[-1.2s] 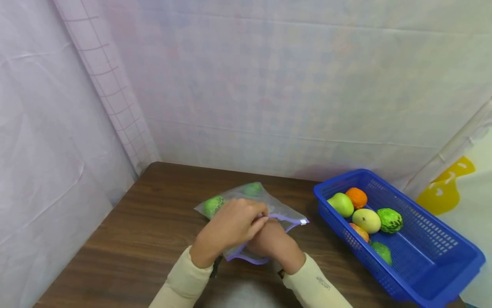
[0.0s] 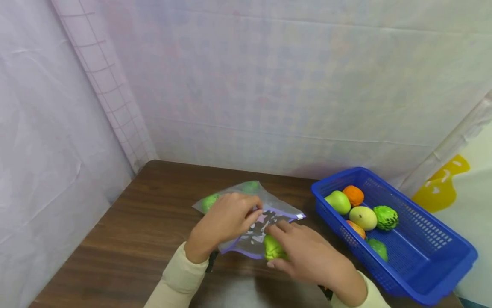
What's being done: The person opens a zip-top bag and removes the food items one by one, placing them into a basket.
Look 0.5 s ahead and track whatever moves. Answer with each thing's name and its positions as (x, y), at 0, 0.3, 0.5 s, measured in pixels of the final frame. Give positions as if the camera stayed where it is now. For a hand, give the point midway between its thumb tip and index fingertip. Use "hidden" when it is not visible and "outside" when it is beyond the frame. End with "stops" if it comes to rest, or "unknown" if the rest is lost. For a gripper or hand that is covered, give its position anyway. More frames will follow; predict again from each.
light green ridged chayote: (275, 247) (300, 241) (317, 231)
right hand: (264, 248) (285, 241) (300, 234)

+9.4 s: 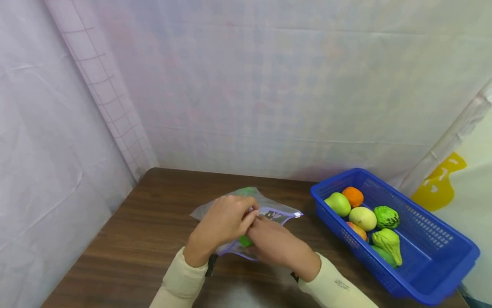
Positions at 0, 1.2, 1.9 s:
clear zip-top bag with purple seal: (255, 211) (251, 221) hidden
bumpy round green fruit: (246, 240) (303, 215) hidden
right hand: (241, 236) (289, 224) unknown

